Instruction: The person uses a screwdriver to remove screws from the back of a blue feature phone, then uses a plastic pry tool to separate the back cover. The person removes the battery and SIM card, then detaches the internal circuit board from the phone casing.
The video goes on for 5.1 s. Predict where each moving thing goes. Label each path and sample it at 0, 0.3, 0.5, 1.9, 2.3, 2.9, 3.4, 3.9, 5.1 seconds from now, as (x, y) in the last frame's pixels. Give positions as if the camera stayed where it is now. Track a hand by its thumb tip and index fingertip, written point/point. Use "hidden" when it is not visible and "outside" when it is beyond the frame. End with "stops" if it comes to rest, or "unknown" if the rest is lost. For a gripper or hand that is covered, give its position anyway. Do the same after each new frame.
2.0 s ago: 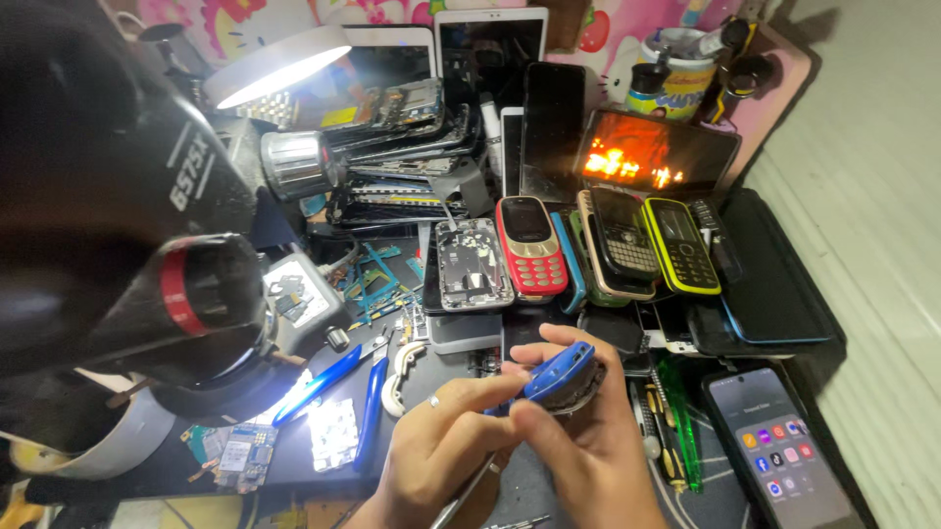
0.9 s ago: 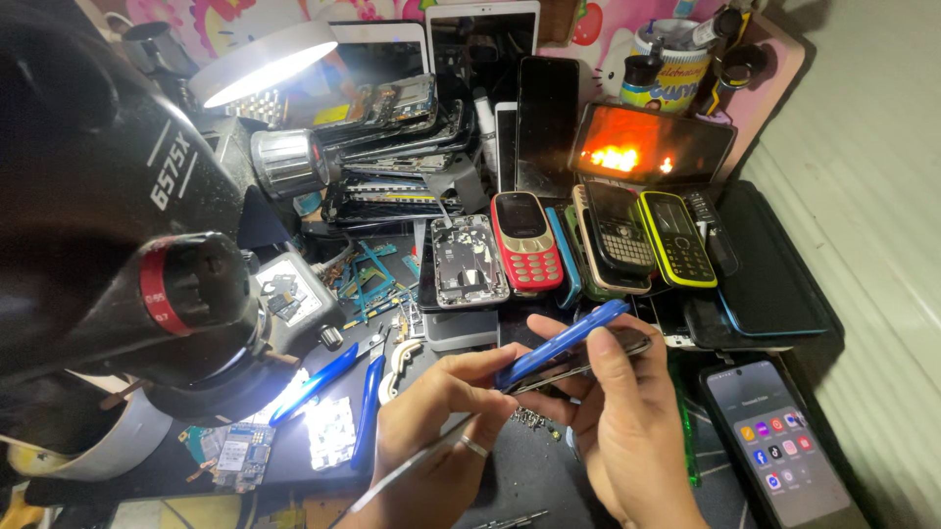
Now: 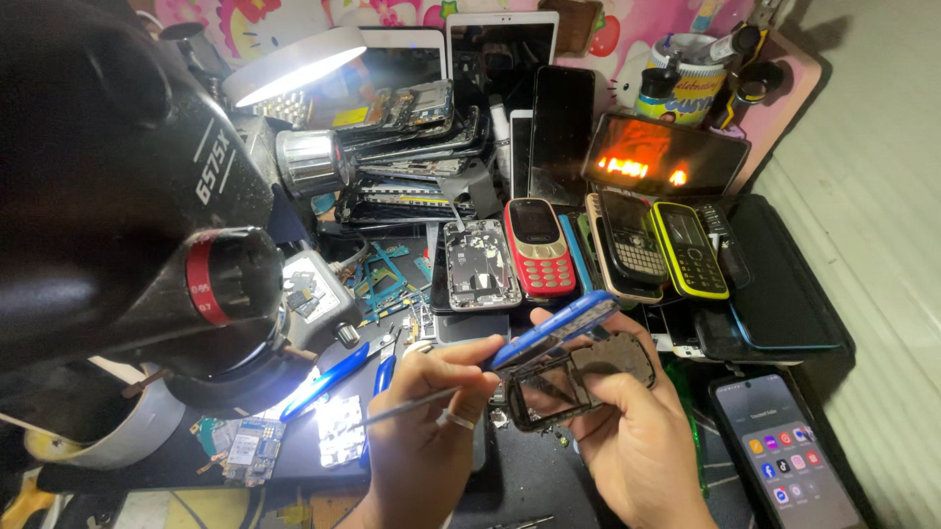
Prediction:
blue phone casing: (554, 329) (528, 311) (514, 311) (511, 310) (544, 338) (563, 331) (552, 345) (569, 353) (570, 357)
gray inner phone frame: (578, 381) (589, 372) (576, 382) (440, 401) stops
small LCD screen: hidden hidden hidden hidden (527, 357) (544, 347) (542, 357) (551, 365) (558, 361)
phone circuit board with speaker: (566, 334) (543, 311) hidden (526, 309) (557, 323) (573, 318) (559, 327) (581, 334) (571, 333)
thin metal pry tool: (400, 410) (367, 429) (348, 463) (339, 458) (408, 372) (399, 453) (423, 507) (419, 490) (488, 490)
left hand: (486, 385)/(474, 377) (468, 384)/(452, 374) (455, 390)/(432, 384) (453, 392)/(430, 380) (473, 377)/(459, 368) (491, 405)/(482, 402) (501, 434)/(504, 426) (505, 430)/(504, 421) (485, 453)/(479, 432)
right hand: (600, 380)/(596, 307) (600, 366)/(598, 310) (578, 378)/(585, 339) (472, 457)/(486, 434) (567, 367)/(564, 328) (584, 349)/(569, 330) (584, 352)/(561, 336) (592, 353)/(561, 324) (600, 348)/(558, 341)

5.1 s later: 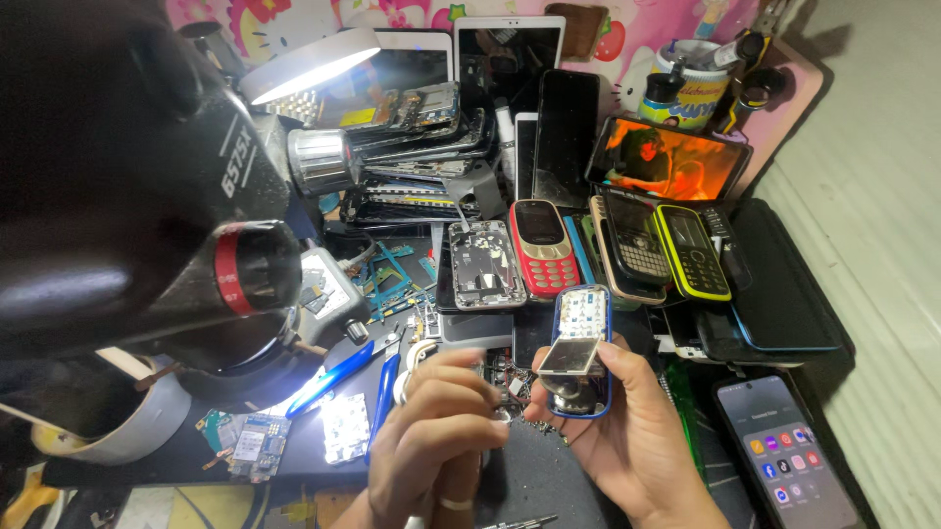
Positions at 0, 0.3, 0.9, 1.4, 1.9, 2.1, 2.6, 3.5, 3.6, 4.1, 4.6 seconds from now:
blue phone casing: (581, 353) (573, 355) (547, 380) (567, 366) (645, 341) (675, 335) (683, 324) (577, 346) stops
small LCD screen: (569, 357) (559, 365) (522, 367) (561, 413) (551, 408) (528, 382) (498, 358) (476, 390) (476, 390) (475, 386) (473, 381)
phone circuit board with speaker: (582, 329) (574, 332) (539, 363) (565, 351) (644, 325) (674, 318) (681, 307) (574, 332) stops
thin metal pry tool: (503, 479) (520, 480) (517, 461) (518, 474) (519, 486) (519, 491) (506, 447) (500, 463) (507, 461) (419, 490) (569, 406)
left hand: (503, 441)/(498, 420) (523, 422)/(526, 367) (505, 380)/(493, 371) (544, 442)/(527, 455) (532, 429)/(513, 462) (514, 415)/(513, 407) (486, 380)/(472, 379) (474, 428)/(457, 424) (488, 411)/(461, 410) (521, 436)/(511, 417) (550, 458)/(557, 447)
right hand: (612, 345)/(569, 337) (598, 352)/(564, 341) (573, 362)/(538, 354) (593, 365)/(570, 357) (686, 328)/(656, 315) (714, 323)/(681, 309) (727, 314)/(667, 299) (618, 333)/(571, 326) (614, 334)/(572, 328) (609, 340)/(569, 328) (630, 328)/(562, 345)

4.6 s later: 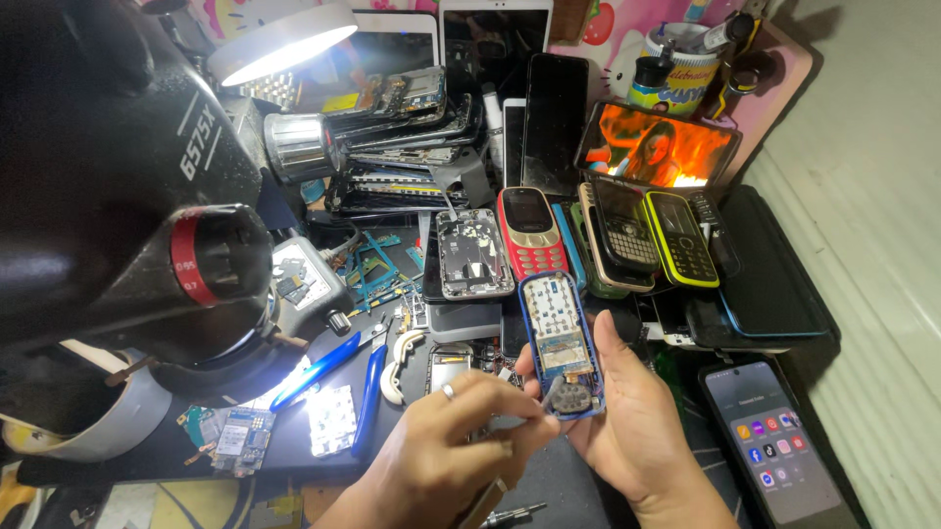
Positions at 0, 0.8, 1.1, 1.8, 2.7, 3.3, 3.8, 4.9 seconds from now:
blue phone casing: (560, 345) (560, 357) (566, 356) (571, 355) (548, 367) (539, 368) (530, 377) (525, 382)
phone circuit board with speaker: (557, 329) (559, 340) (563, 339) (570, 339) (548, 352) (539, 352) (528, 363) (523, 366)
thin metal pry tool: (547, 400) (547, 400) (555, 402) (550, 402) (515, 377) (459, 405) (410, 436) (387, 357)
left hand: (528, 453)/(534, 443) (542, 431)/(517, 458) (544, 448)/(541, 427) (537, 444)/(523, 443) (519, 421)/(508, 399) (486, 386)/(483, 362) (469, 366)/(464, 354) (441, 357)/(440, 341)
right hand: (613, 319)/(545, 337) (598, 331)/(542, 354) (603, 331)/(541, 358) (620, 333)/(552, 336) (590, 341)/(533, 338) (584, 340)/(523, 351) (572, 341)/(514, 353) (565, 344)/(509, 361)

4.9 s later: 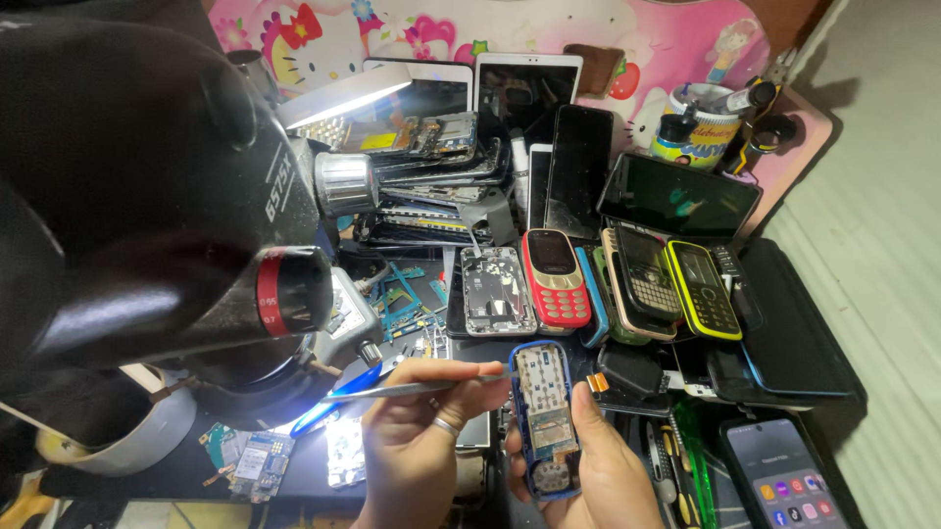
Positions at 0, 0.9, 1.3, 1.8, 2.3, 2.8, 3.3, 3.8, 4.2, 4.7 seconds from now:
blue phone casing: (547, 420) (541, 428) (537, 436) (563, 388) (554, 405) (567, 394) (589, 393) stops
phone circuit board with speaker: (545, 404) (537, 414) (532, 421) (574, 396) (553, 392) (570, 378) (596, 378) stops
thin metal pry tool: (419, 388) (396, 470) (429, 481) (400, 452) (412, 435) (430, 480) (588, 459) (561, 527) outside (536, 497)
left hand: (471, 390)/(471, 374) (486, 413)/(477, 398) (502, 414)/(489, 400) (467, 403)/(451, 392) (480, 412)/(468, 390) (532, 440)/(522, 424) (562, 493)/(570, 479) (584, 489)/(588, 494) (568, 469)/(570, 455) (568, 473)/(563, 480)
right hand: (588, 384)/(531, 398) (574, 382)/(535, 391) (568, 387)/(529, 393) (541, 420)/(573, 375) (582, 392)/(559, 368) (616, 372)/(562, 343) (653, 377)/(569, 371) (643, 385)/(559, 389) (650, 380)/(564, 381) (641, 385)/(557, 382)

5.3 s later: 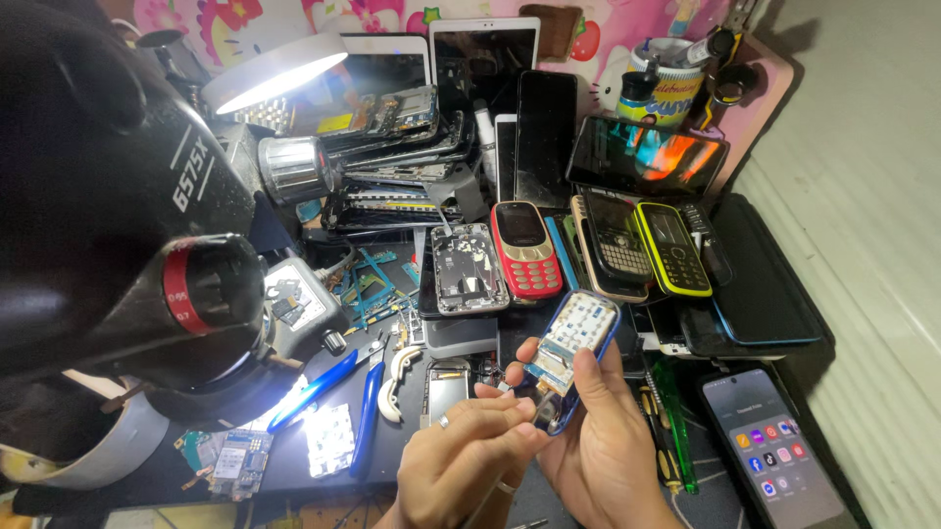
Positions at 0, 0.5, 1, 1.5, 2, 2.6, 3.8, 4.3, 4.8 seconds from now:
blue phone casing: (573, 361) (591, 360) (594, 367) (604, 363) (579, 367) (546, 379) (548, 379) (487, 408) (469, 416)
phone circuit board with speaker: (573, 342) (597, 338) (603, 347) (613, 343) (585, 349) (541, 363) (445, 303) (449, 305) (448, 318)
thin metal pry tool: (488, 494) (487, 493) (481, 495) (474, 497) (467, 499) hidden (337, 430) (384, 500) (380, 498)
left hand: (533, 437)/(522, 428) (550, 443)/(533, 439) (566, 464)/(553, 459) (555, 459)/(544, 457) (512, 446)/(502, 434) (503, 452)/(519, 413) (413, 363)/(402, 341) (421, 383)/(401, 349) (419, 387)/(400, 358)
right hand: (592, 352)/(566, 327) (608, 355)/(590, 324) (599, 371)/(610, 335) (616, 364)/(610, 335) (618, 358)/(580, 329) (574, 373)/(539, 340) (566, 363)/(543, 329) (472, 451)/(483, 358) (423, 430)/(438, 373)

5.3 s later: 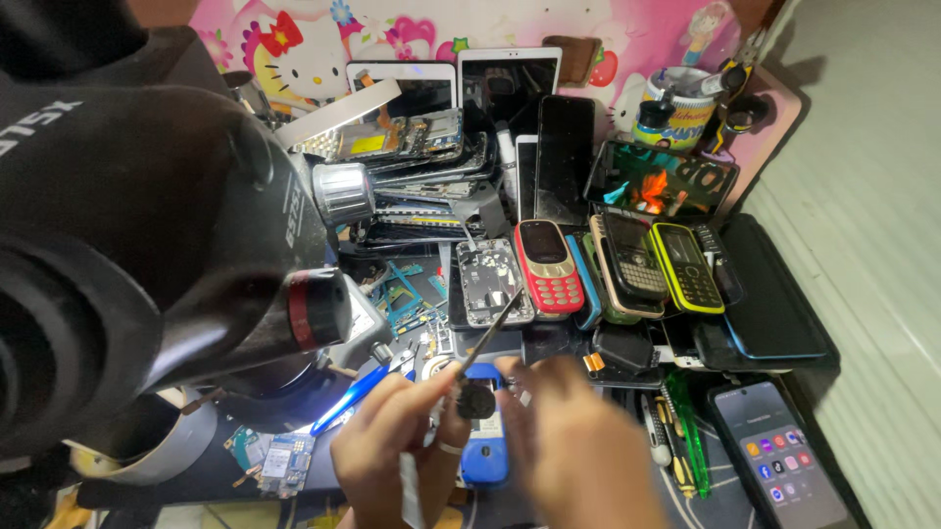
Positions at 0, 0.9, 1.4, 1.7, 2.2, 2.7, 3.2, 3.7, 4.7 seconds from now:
phone circuit board with speaker: (491, 332) (565, 370) (563, 376) (561, 380) (549, 385) (561, 381) (564, 383) (558, 421) (549, 432)
thin metal pry tool: (410, 489) (436, 377) (455, 380) (459, 380) (462, 375) (479, 388) (498, 410) (506, 419) (491, 396)
left hand: (456, 391)/(448, 370) (492, 397)/(499, 358) (492, 386)/(496, 369) (500, 390)/(499, 385) (499, 389)/(498, 399) (514, 401)/(514, 411) (515, 411)/(509, 403) (517, 407)/(513, 395) (518, 406)/(516, 412)
right hand: (509, 412)/(513, 365) (616, 357)/(597, 344) (615, 361)/(597, 348) (616, 366)/(597, 352) (587, 384)/(600, 344) (531, 418)/(537, 391) (540, 421)/(545, 405) (535, 437)/(542, 414) (548, 421)/(549, 400)

